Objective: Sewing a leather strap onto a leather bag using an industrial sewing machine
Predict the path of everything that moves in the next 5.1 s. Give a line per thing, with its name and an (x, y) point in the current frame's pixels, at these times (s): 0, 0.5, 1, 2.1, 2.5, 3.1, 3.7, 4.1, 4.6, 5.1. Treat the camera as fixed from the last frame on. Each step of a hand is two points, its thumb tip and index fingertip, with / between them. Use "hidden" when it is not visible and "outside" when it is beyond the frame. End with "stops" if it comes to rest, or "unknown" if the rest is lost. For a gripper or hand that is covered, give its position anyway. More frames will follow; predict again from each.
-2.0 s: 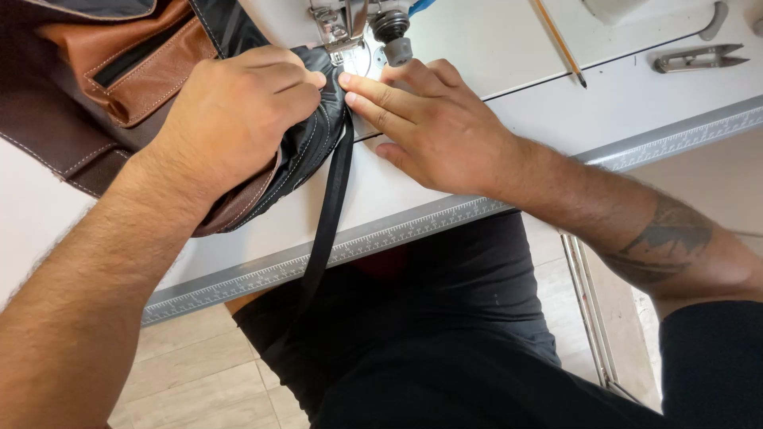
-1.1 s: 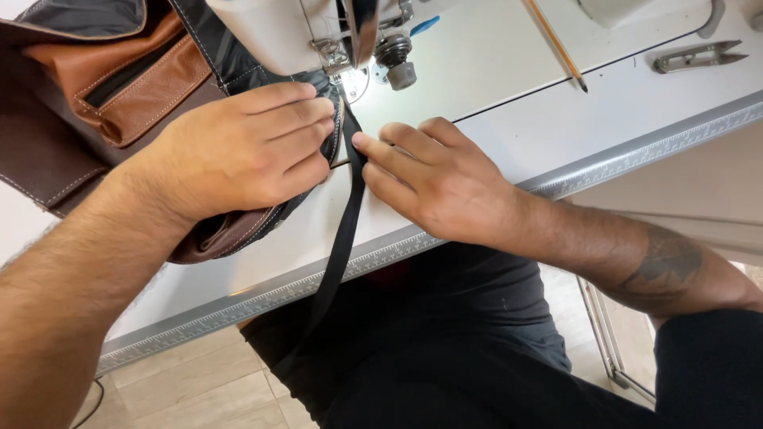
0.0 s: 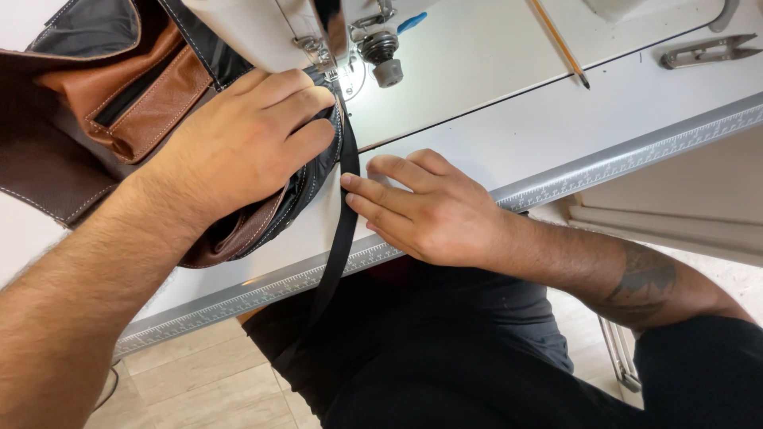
brown leather bag with black lining: (176, 117) (174, 121) (170, 118) (171, 116) (171, 119) (174, 122) (173, 122) (162, 112) (165, 117) (168, 118)
left hand: (311, 133)/(312, 136) (303, 130)/(306, 135) (303, 130)/(310, 128) (306, 131)/(310, 136) (309, 132)/(315, 125) (310, 121)/(313, 128) (306, 114)/(312, 121) (300, 98)/(298, 125) (317, 136)/(300, 157) (313, 121)/(314, 140)
right hand: (363, 214)/(352, 194) (364, 221)/(355, 194) (363, 161)/(349, 154) (372, 138)/(342, 118) (369, 141)/(340, 117) (368, 146)/(340, 113) (370, 145)/(343, 105) (364, 145)/(353, 130) (356, 228)/(353, 206) (355, 239)/(348, 221)

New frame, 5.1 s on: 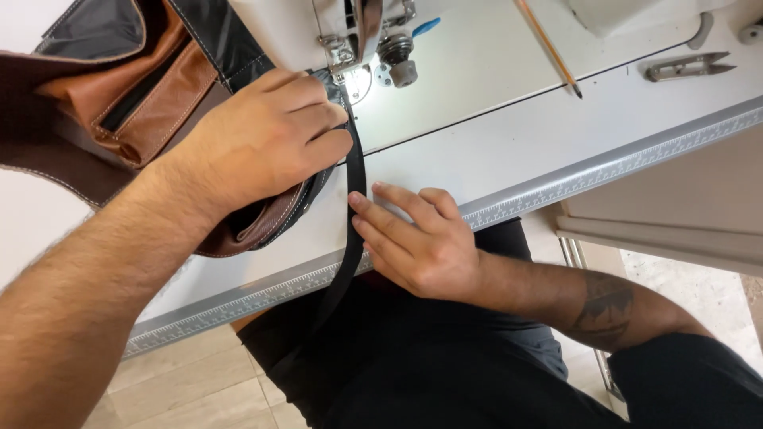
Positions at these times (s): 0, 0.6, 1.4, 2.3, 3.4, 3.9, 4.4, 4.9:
brown leather bag with black lining: (185, 116) (192, 116) (187, 122) (179, 140) (162, 132) (154, 139) (155, 127) (164, 137)
long black strap: (355, 232) (354, 233) (345, 237) (329, 236) (320, 231) (319, 240) stops
left hand: (325, 123)/(326, 141) (324, 138)/(333, 140) (321, 107)/(321, 126) (308, 118)/(322, 118) (256, 126)/(263, 75) (293, 202)/(284, 176) (285, 197)/(268, 123) (198, 218)/(216, 178)
right hand: (365, 238)/(358, 220) (360, 244)/(359, 222) (374, 142)/(349, 126) (382, 127)/(350, 116) (369, 151)/(347, 124) (346, 172)/(310, 137) (351, 172)/(325, 139) (352, 172)/(318, 135)

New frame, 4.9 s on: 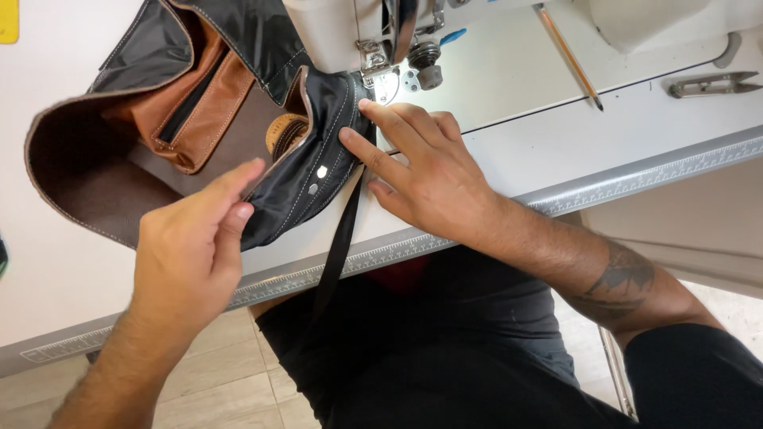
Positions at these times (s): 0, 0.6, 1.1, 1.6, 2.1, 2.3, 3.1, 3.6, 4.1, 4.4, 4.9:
brown leather bag with black lining: (215, 129) (217, 114) (222, 117) (229, 121) (231, 122) (227, 123) (226, 123) (224, 126) (221, 127) (223, 129) (216, 136)
long black strap: (343, 231) (352, 224) (367, 223) (370, 224) (373, 228) (373, 228) (358, 227) (355, 228) (352, 226) (351, 227) (345, 231)
left hand: (237, 203)/(255, 168) (316, 138)/(367, 136) (340, 141)/(343, 143) (354, 132)/(355, 147) (360, 138)/(359, 152) (359, 140)/(359, 151) (363, 132)/(360, 145) (360, 128)/(360, 142) (356, 124)/(362, 134) (356, 123)/(359, 134) (355, 129)/(355, 132)
right hand: (376, 172)/(348, 134) (377, 171)/(370, 158) (391, 186)/(395, 188) (386, 208)/(384, 198) (387, 214)/(381, 206) (384, 222)/(380, 207) (392, 130)/(379, 119) (407, 123)/(383, 119) (417, 122)/(384, 116) (417, 120)/(383, 112) (382, 142)/(368, 141)

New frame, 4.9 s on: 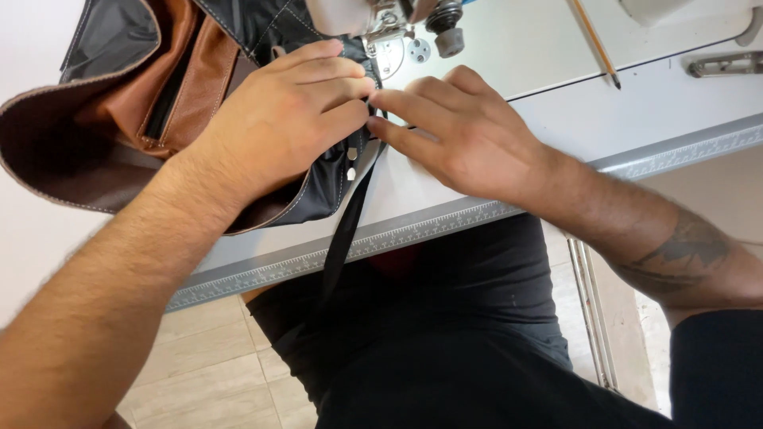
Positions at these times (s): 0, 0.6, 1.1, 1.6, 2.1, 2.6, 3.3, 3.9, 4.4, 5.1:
brown leather bag with black lining: (200, 110) (207, 105) (215, 106) (220, 105) (216, 108) (220, 101) (219, 105) (219, 103) (225, 115) (226, 111)
long black strap: (349, 219) (393, 217) (384, 209) (374, 209) (378, 212) (380, 212) (368, 216) (377, 216) (377, 218) (359, 217)
left hand: (359, 105)/(359, 108) (359, 110)/(356, 118) (353, 103)/(349, 123) (354, 104)/(348, 126) (359, 106)/(353, 131) (367, 99)/(349, 123) (371, 110)/(356, 111) (359, 99)/(368, 84) (362, 96)/(367, 82) (358, 82)/(352, 103)
right hand: (390, 120)/(375, 119) (402, 208)/(401, 198) (386, 237)/(385, 225) (379, 247)/(376, 227) (429, 120)/(400, 109) (423, 111)/(384, 96) (422, 115)/(378, 98) (414, 118)/(384, 105) (405, 117)/(386, 100) (420, 103)/(384, 93)

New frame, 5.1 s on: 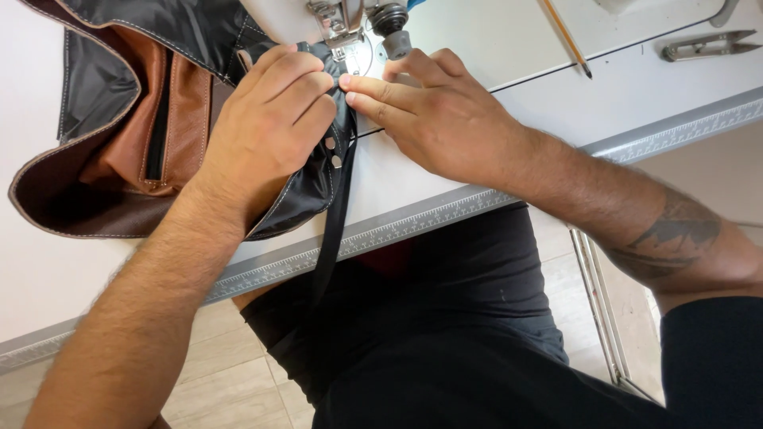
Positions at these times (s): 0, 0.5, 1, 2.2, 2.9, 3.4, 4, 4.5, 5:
brown leather bag with black lining: (194, 123) (183, 124) (177, 107) (191, 124) (197, 121) (195, 122) (191, 122) (188, 128) (189, 127)
long black strap: (335, 219) (323, 218) (332, 208) (366, 212) (362, 214) (359, 214) (343, 214) (333, 217) (331, 216)
left hand: (321, 88)/(320, 109) (322, 84)/(312, 105) (317, 124)/(317, 134) (307, 109)/(306, 145) (312, 118)/(320, 131) (324, 114)/(338, 113) (319, 110)/(334, 103) (327, 100)/(317, 107) (310, 124)/(324, 102)
right hand: (389, 105)/(351, 97) (394, 96)/(350, 92) (358, 127)/(354, 132) (375, 240)/(362, 220) (384, 142)/(375, 126) (391, 115)/(353, 93) (402, 106)/(349, 89) (404, 95)/(374, 102) (386, 122)/(364, 112)

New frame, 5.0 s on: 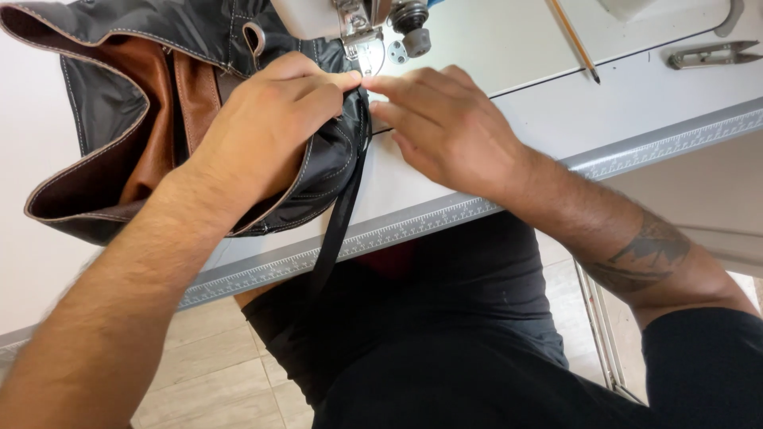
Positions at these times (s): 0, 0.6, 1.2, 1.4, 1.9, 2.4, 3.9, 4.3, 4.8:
brown leather bag with black lining: (203, 122) (200, 113) (210, 121) (210, 123) (211, 125) (212, 124) (207, 116) (203, 104) (207, 113)
long black strap: (341, 214) (370, 209) (374, 210) (375, 213) (374, 215) (373, 215) (351, 213) (372, 206) (365, 212)
left hand: (322, 122)/(337, 100) (313, 128)/(326, 127) (339, 117)/(345, 116) (339, 115)/(344, 117) (342, 114)/(340, 119) (334, 113)/(331, 123) (330, 85)/(336, 86) (317, 133)/(368, 147) (316, 177)/(345, 140)
right hand: (398, 122)/(377, 111) (392, 162)/(391, 159) (377, 241)/(376, 214) (380, 239)/(377, 216) (380, 242)/(378, 217) (398, 161)/(388, 127) (389, 113)/(365, 94) (380, 139)/(379, 133) (366, 245)/(367, 172)

